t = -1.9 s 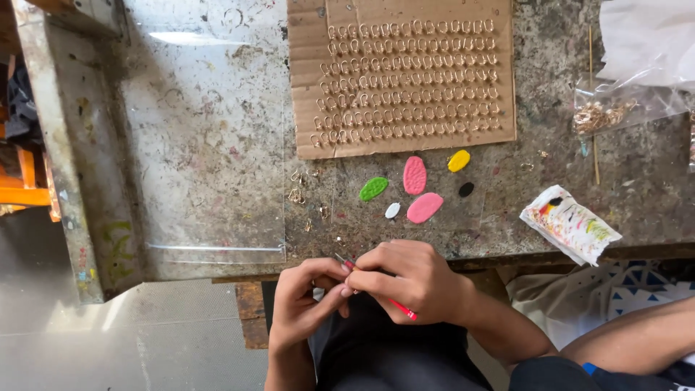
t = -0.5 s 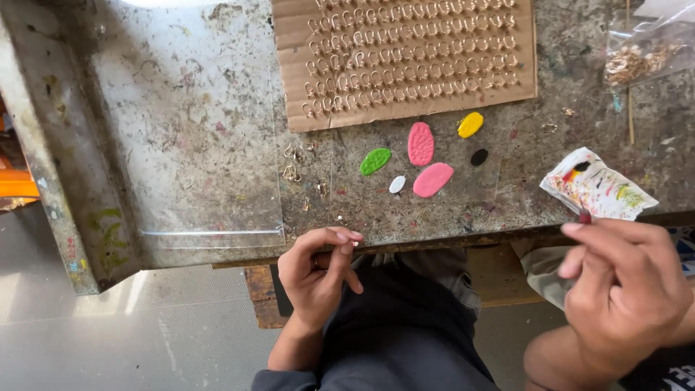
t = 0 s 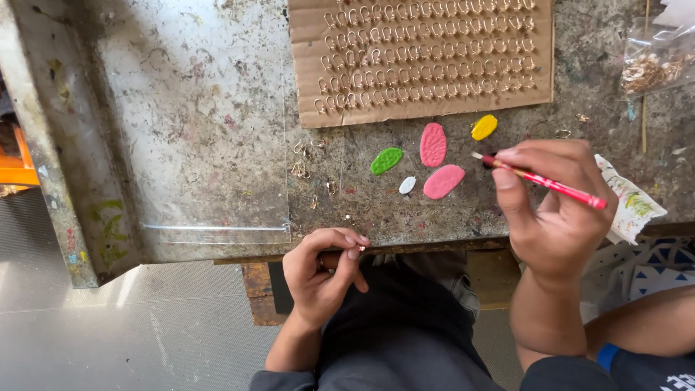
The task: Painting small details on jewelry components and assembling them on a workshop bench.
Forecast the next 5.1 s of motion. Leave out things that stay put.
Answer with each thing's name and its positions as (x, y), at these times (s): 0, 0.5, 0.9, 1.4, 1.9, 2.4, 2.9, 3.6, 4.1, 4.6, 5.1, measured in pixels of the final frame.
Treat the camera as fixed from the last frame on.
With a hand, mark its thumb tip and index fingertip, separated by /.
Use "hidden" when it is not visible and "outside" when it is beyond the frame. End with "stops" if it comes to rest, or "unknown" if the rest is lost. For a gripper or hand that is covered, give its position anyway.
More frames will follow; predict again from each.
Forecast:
red fine-tipped paintbrush: (540, 180) (560, 150) (554, 149) (550, 164) (558, 182) (558, 179) (562, 181) (415, 267) (409, 269) stops
right hand: (504, 163)/(508, 159) (520, 128)/(534, 138) (512, 128)/(526, 136) (510, 149)/(520, 153) (519, 168)/(533, 166) (520, 162)/(535, 163) (525, 161)/(538, 166) (373, 251)/(383, 254) (374, 253)/(381, 257) stops

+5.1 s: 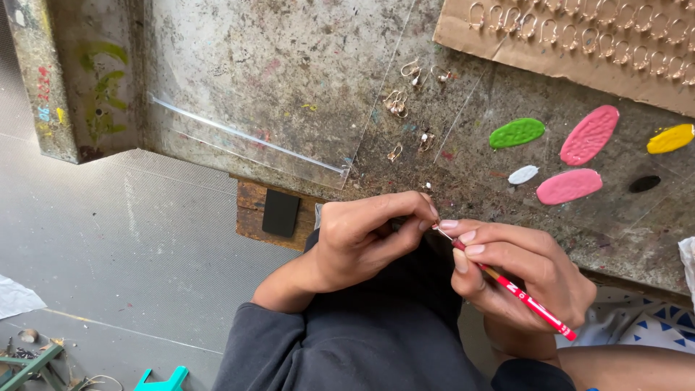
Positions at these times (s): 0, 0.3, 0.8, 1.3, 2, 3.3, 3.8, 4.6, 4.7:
red fine-tipped paintbrush: (506, 283) (506, 283) (610, 309) outside outside (518, 294) (506, 290) (500, 288) (500, 288)
small gold earring: (435, 226) (435, 226) (437, 228) (423, 241) (434, 234) (437, 225) stops
left hand: (422, 220)/(428, 217) (424, 219)/(428, 216) (423, 220)/(430, 220) (417, 231)/(418, 233) (427, 224)/(425, 225) (426, 218)/(428, 214) stops
right hand: (461, 249)/(470, 251) (461, 248)/(470, 251) (571, 249)/(566, 259) outside outside (461, 257)/(470, 258) (457, 256)/(468, 255) (451, 257)/(464, 254) (451, 256)/(464, 254)

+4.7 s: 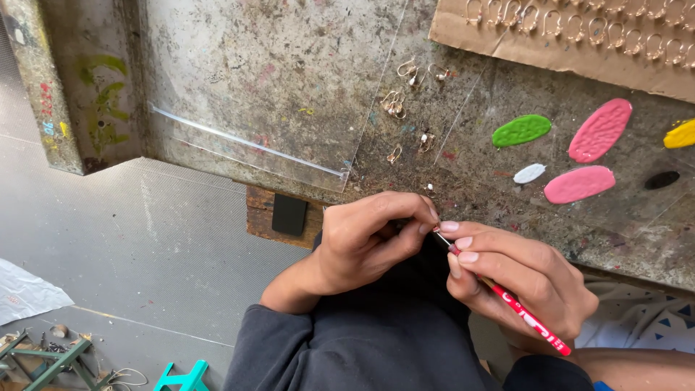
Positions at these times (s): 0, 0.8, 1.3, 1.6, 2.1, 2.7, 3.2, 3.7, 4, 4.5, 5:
red fine-tipped paintbrush: (503, 293) (506, 293) (506, 294) (506, 294) (503, 295) (498, 294) (502, 299) (581, 329) outside outside outside
left hand: (425, 223)/(428, 220) (422, 225)/(430, 219) (422, 225)/(430, 219) (422, 226)/(429, 220) (423, 226)/(427, 217) (421, 225)/(426, 219) (421, 227)/(428, 219) (427, 222)/(430, 219) (428, 217)/(430, 216) (439, 211)/(446, 217) (438, 215)/(439, 218)
right hand: (452, 260)/(466, 258) (454, 260)/(470, 258) (452, 264)/(470, 259) (453, 264)/(469, 259) (452, 265)/(466, 260) (447, 267)/(464, 259) (453, 272)/(469, 264) (545, 264)/(560, 295) outside outside outside

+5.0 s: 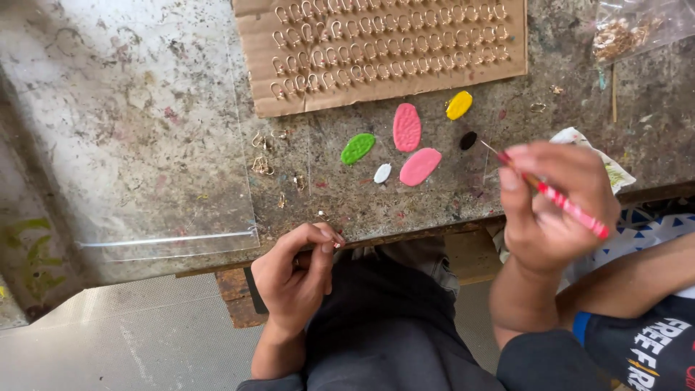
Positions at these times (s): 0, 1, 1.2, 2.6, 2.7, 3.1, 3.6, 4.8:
red fine-tipped paintbrush: (545, 189) (529, 126) (530, 126) (535, 131) (540, 135) (439, 252) (390, 261) (401, 268)
left hand: (324, 239)/(326, 240) (332, 242)/(328, 244) (332, 242)/(330, 245) (328, 239)/(322, 240) (328, 239)/(322, 239) (319, 238)/(315, 235) stops
right hand: (512, 167)/(524, 164) (481, 105)/(494, 112) (483, 105)/(495, 113) (486, 108)/(498, 116) (490, 112)/(504, 118) (392, 257)/(401, 255) (351, 248)/(358, 251) (372, 267)/(369, 253)

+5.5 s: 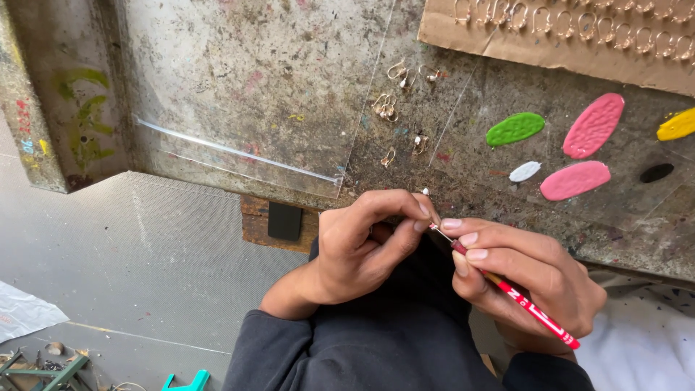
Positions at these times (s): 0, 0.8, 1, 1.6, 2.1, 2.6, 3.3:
red fine-tipped paintbrush: (507, 288) (506, 288) (508, 288) (507, 290) (506, 291) (507, 291) outside
right hand: (456, 256)/(477, 259) (455, 260)/(475, 260) (457, 260)/(478, 258) (456, 262)/(479, 259) (454, 263)/(476, 260) (455, 263)/(477, 261) outside

